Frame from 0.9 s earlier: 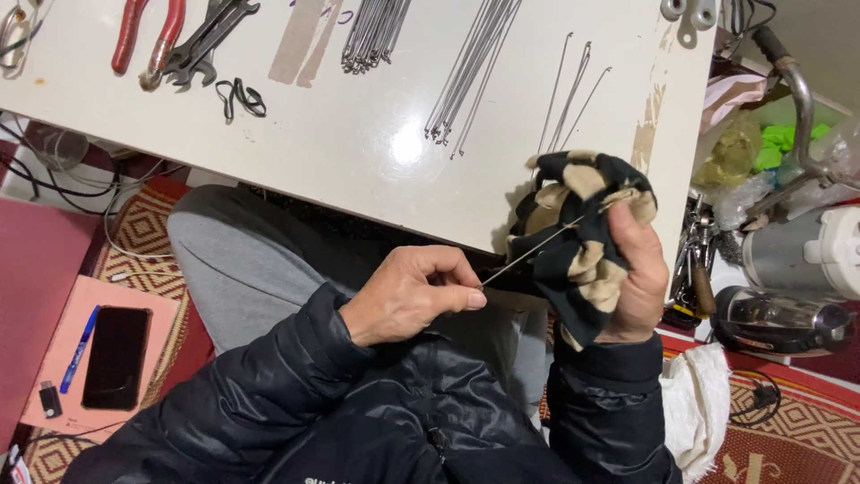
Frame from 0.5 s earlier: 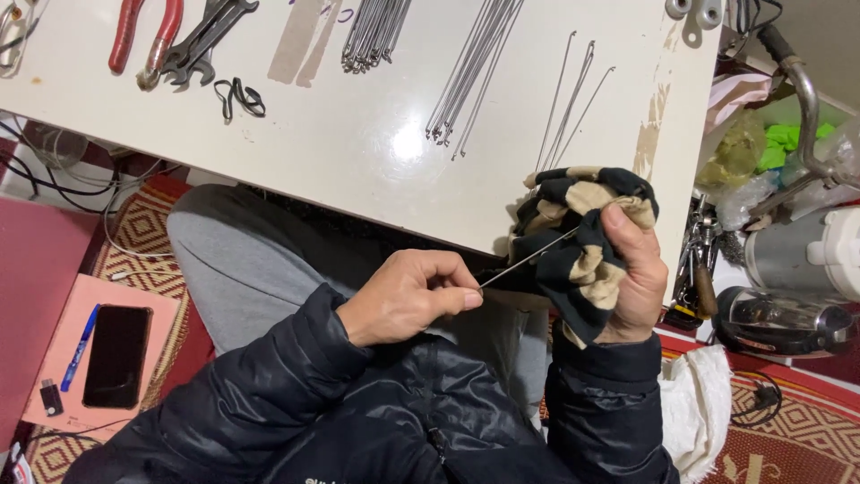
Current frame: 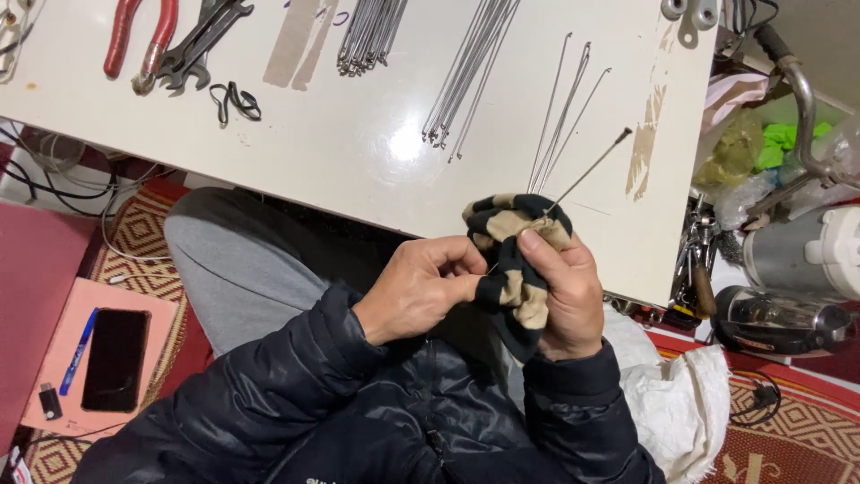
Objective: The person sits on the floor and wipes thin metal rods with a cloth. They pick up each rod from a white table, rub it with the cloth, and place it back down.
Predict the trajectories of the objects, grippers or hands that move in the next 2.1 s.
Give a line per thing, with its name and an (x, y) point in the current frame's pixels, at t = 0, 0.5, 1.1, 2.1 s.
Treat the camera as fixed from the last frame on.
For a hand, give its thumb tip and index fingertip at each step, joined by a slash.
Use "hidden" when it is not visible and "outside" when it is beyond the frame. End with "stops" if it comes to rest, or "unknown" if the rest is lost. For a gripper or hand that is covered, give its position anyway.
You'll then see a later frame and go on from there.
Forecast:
black and beige patterned cloth: (517, 266) (539, 262) (551, 242) (576, 271)
thin metal rod (spoke): (554, 206) (518, 262) (501, 309) (687, 234)
left hand: (491, 285)/(488, 279) (497, 302)/(499, 294) (529, 293)/(520, 289) (503, 267)/(513, 258)
right hand: (549, 204)/(539, 194) (583, 204)/(575, 190) (524, 249)/(529, 221) (612, 243)/(603, 214)

